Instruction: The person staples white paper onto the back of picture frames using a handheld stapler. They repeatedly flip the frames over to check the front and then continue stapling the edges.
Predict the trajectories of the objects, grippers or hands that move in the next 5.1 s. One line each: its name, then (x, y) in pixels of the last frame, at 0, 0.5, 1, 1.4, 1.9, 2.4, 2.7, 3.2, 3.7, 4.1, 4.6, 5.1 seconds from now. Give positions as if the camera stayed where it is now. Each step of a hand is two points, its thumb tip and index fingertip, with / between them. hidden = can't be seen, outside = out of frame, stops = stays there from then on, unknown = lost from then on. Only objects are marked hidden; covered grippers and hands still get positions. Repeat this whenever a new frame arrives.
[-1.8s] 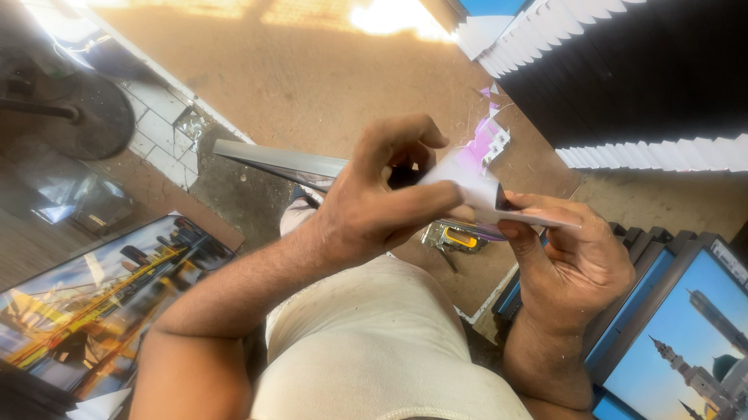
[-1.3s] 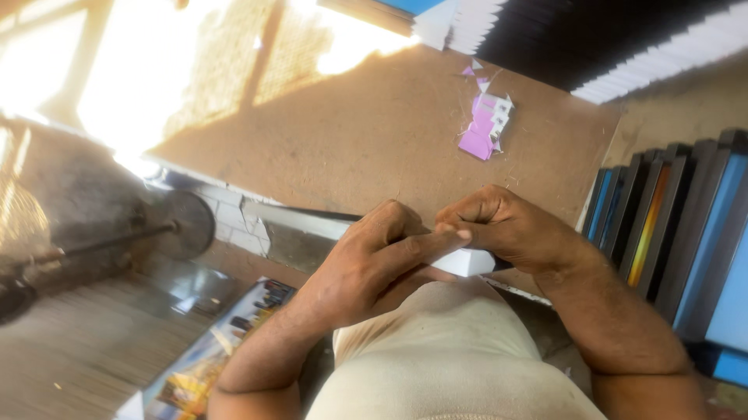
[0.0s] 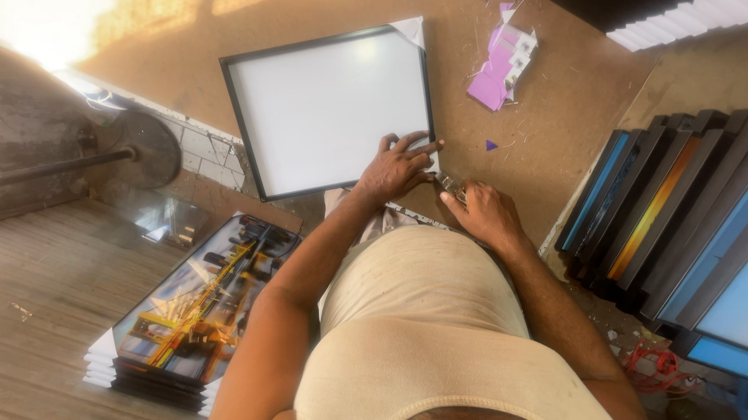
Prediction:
black-framed mosque picture: (327, 113) (330, 113) (329, 95) (329, 100) (322, 153) (342, 159) (317, 171) (314, 186) (320, 83) (330, 81) (346, 90) (347, 85)
metal stapler with yellow handle: (458, 192) (455, 184) (478, 182) (488, 203) (488, 203) (488, 203) (488, 203) (488, 203) (488, 203) (486, 201) (444, 179) (459, 186)
white paper corner piece: (432, 163) (435, 161) (426, 151) (491, 135) (486, 201) hidden hidden hidden (461, 69) outside hidden hidden
white paper corner piece: hidden hidden hidden hidden (492, 101) (461, 150) (442, 193) (413, 240) (377, 134) (414, 162) (426, 157) (423, 158)
left hand: (435, 181)/(425, 167) (433, 181)/(423, 169) (317, 186)/(306, 168) (239, 190)/(238, 180) (304, 169)/(296, 124) (405, 207)/(389, 93) (389, 205)/(354, 164) (386, 270)/(384, 220) (345, 158)/(354, 115) (416, 176)/(412, 168) (427, 175)/(418, 166) (410, 184)/(416, 155)
right hand: (443, 193)/(463, 196) (441, 187)/(459, 191) (466, 165)/(492, 172) (483, 92)/(492, 85) (496, 97)/(497, 99) (489, 184)/(518, 165) (461, 195)/(488, 178) (423, 190)/(414, 211) (505, 182)/(528, 170) (479, 214)/(495, 206) (432, 186)/(451, 187) (443, 190)/(466, 197)

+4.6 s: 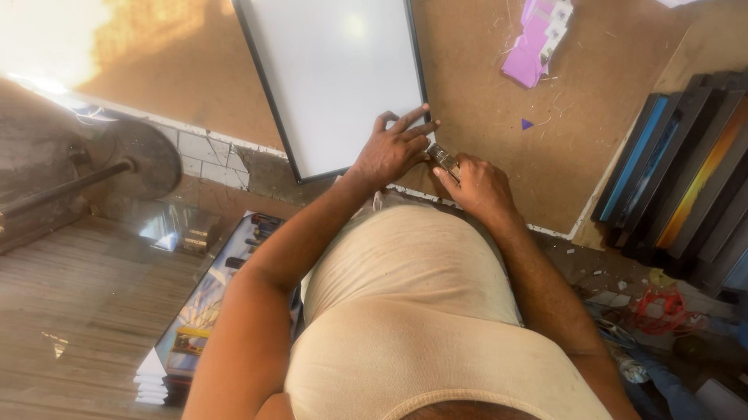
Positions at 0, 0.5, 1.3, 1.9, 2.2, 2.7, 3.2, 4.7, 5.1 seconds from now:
black-framed mosque picture: (337, 76) (337, 70) (332, 213) (328, 176) (319, 173) (330, 163) (367, 66) (349, 85) (385, 70)
metal stapler with yellow handle: (448, 163) (463, 172) (482, 219) (482, 219) (482, 219) (482, 219) (488, 170) (513, 171) (563, 211)
white paper corner piece: hidden hidden (163, 159) hidden hidden hidden outside (242, 19) (248, 13)
white paper corner piece: (429, 140) (425, 142) (507, 228) hidden hidden hidden (497, 6) outside (454, 50)
white paper corner piece: hidden hidden (515, 95) (507, 164) (490, 167) (446, 196) (466, 132) (445, 148) (502, 129)
left hand: (431, 159)/(421, 150) (413, 171)/(417, 139) (314, 266)/(297, 250) (460, 228)/(446, 130) (432, 199)/(409, 188) (426, 235)/(426, 148) (457, 163)/(463, 130) (399, 161)/(396, 157) (402, 114)/(417, 45)
right hand: (437, 171)/(457, 170) (449, 174)/(474, 179) (530, 95)/(529, 93) (544, 185)/(592, 163) (508, 198)/(547, 171) (447, 159)/(418, 182) (482, 182)/(507, 154) (504, 166)/(527, 157) (447, 130)/(478, 105)

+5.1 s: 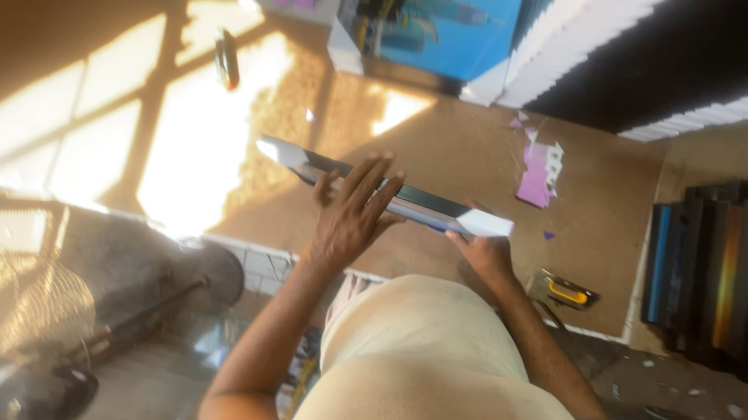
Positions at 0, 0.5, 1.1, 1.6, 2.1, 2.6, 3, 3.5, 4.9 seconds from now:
black-framed mosque picture: (386, 196) (386, 138) outside outside (438, 8) outside stops
black-framed mosque picture: outside outside outside outside outside outside outside (716, 307) (373, 214)
white paper corner piece: (290, 178) (295, 173) (349, 18) (384, 20) (435, 25) (435, 25) hidden hidden hidden
white paper corner piece: (436, 174) (460, 213) (533, 64) (541, 63) (548, 86) stops
white paper corner piece: (484, 224) (509, 102) outside outside outside hidden hidden hidden hidden
left hand: (396, 225)/(392, 181) (304, 147)/(302, 126) outside outside (359, 16)/outside (385, 86)/(362, 51) (452, 124)/(448, 100) (509, 197)/(515, 174) (345, 214)/(340, 170)
right hand: (447, 231)/(467, 208) (461, 201)/(468, 188) (426, 208)/(470, 162) (424, 209)/(469, 164) (419, 213)/(463, 170) (559, 201)/(571, 197) outside (692, 373)/(678, 354) (510, 130)/(509, 131)

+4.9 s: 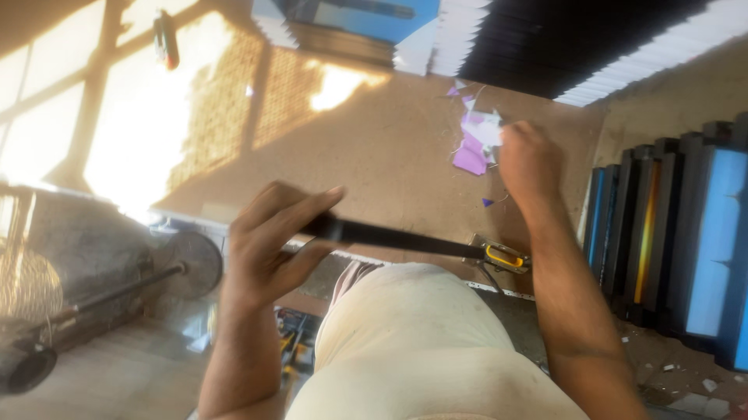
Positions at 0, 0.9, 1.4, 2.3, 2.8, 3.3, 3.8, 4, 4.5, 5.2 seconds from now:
black-framed mosque picture: (368, 237) (347, 222) (324, 217) (332, 180) (339, 191) (340, 187) (329, 206) (335, 270) (321, 239) (335, 237)
metal stapler with yellow handle: (499, 257) (499, 257) (493, 250) (479, 233) (431, 230) (440, 225) (421, 269) stops
white paper corner piece: (489, 132) (447, 217) (426, 247) (421, 218) (429, 221) (427, 225) (439, 213) (436, 241) hidden hidden
white paper corner piece: hidden hidden hidden hidden hidden hidden hidden (479, 154) (435, 212) (439, 232)
left hand: (340, 242)/(334, 196) (415, 225)/(408, 203) (419, 266)/(411, 219) (426, 230)/(422, 222) (434, 238)/(425, 231) (392, 266)/(386, 244) (317, 291)/(313, 286) (342, 313)/(332, 294) (415, 248)/(379, 198) (417, 256)/(404, 231)
right hand: (505, 137)/(503, 138) (463, 230)/(478, 208) (423, 215)/(411, 229) (486, 250)/(497, 243) (440, 246)/(461, 243) (462, 244)/(486, 241) (475, 159)/(477, 150) (488, 151)/(489, 151) (462, 210)/(481, 192) (447, 222)/(447, 211)

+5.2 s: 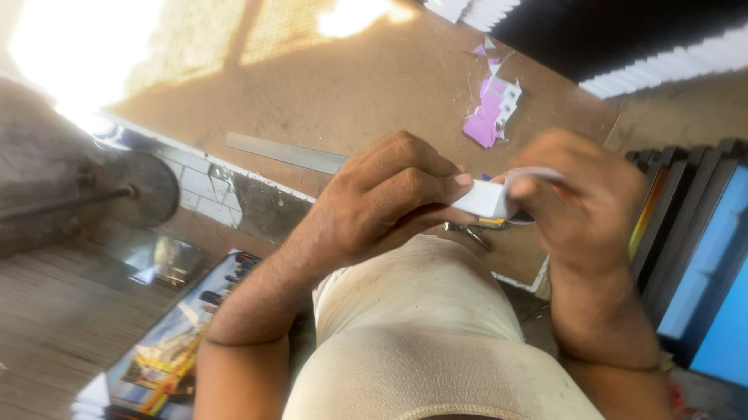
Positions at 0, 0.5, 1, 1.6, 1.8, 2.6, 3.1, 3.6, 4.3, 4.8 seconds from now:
black-framed mosque picture: (362, 175) (374, 125) (343, 119) (343, 127) (340, 129) (358, 161) (332, 131) (311, 135) (329, 106) (290, 108)
metal stapler with yellow handle: (477, 228) (477, 228) (487, 191) (462, 180) (475, 187) (478, 205) (478, 205) (478, 205) (452, 201) (441, 200)
white paper corner piece: hidden (520, 112) (419, 58) (419, 58) (419, 58) (365, 145) hidden hidden hidden (203, 38)
white paper corner piece: (497, 196) (470, 138) (437, 167) (439, 170) (433, 174) (495, 137) hidden hidden hidden hidden
white paper corner piece: hidden hidden hidden hidden hidden (494, 117) (482, 121) (409, 129) (378, 113) (379, 169)
left hand: (467, 218)/(458, 185) (440, 166)/(443, 128) (436, 186)/(433, 175) (440, 189)/(433, 181) (417, 195)/(418, 173) (293, 190)/(308, 178) (419, 170)/(403, 85) (388, 175)/(381, 131) (356, 127)/(370, 95) (385, 184)/(378, 174)
right hand: (503, 187)/(496, 175) (519, 158)/(533, 154) (478, 218)/(482, 201) (444, 193)/(461, 202) (455, 199)/(474, 202) (497, 116)/(499, 114) (512, 147)/(544, 132) (445, 167)/(473, 153) (446, 126)/(445, 137) (439, 222)/(448, 209)

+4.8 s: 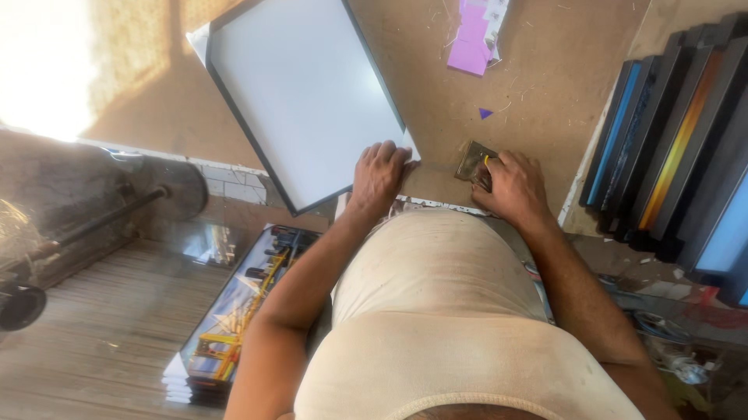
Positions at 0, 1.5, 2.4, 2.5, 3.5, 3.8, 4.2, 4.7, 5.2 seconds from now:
black-framed mosque picture: (304, 99) (316, 108) (297, 186) (307, 179) (336, 162) (308, 82) (317, 81) (321, 88) (331, 93)
metal stapler with yellow handle: (482, 166) (488, 179) (488, 179) (488, 179) (488, 179) (484, 156) (477, 157) (448, 149) (496, 164)
white paper corner piece: (199, 41) (208, 51) (161, 198) (161, 199) (206, 137) (153, 144) (263, 172) stops
white paper corner piece: hidden hidden hidden hidden hidden (247, 46) (215, 40) stops
white paper corner piece: (409, 147) (424, 157) hidden hidden hidden outside (427, 2) (417, 4) (409, 6)
white paper corner piece: hidden (477, 70) (426, 179) (421, 178) (451, 176) (426, 101) (425, 117) (430, 122) (430, 146)
left hand: (418, 162)/(409, 152) (306, 224)/(308, 218) (406, 228)/(356, 155) (405, 204)/(358, 147) (429, 185)/(441, 139) (417, 135)/(411, 96) (428, 137)/(424, 127) (433, 149)/(428, 137) (389, 167)/(394, 158)
right hand: (482, 191)/(490, 175) (471, 91)/(486, 71) (479, 170)/(519, 147) (460, 181)/(494, 151) (461, 125)/(460, 153) (478, 162)/(497, 135) (476, 172)/(492, 161) (438, 156)/(460, 162) (480, 164)/(502, 161)

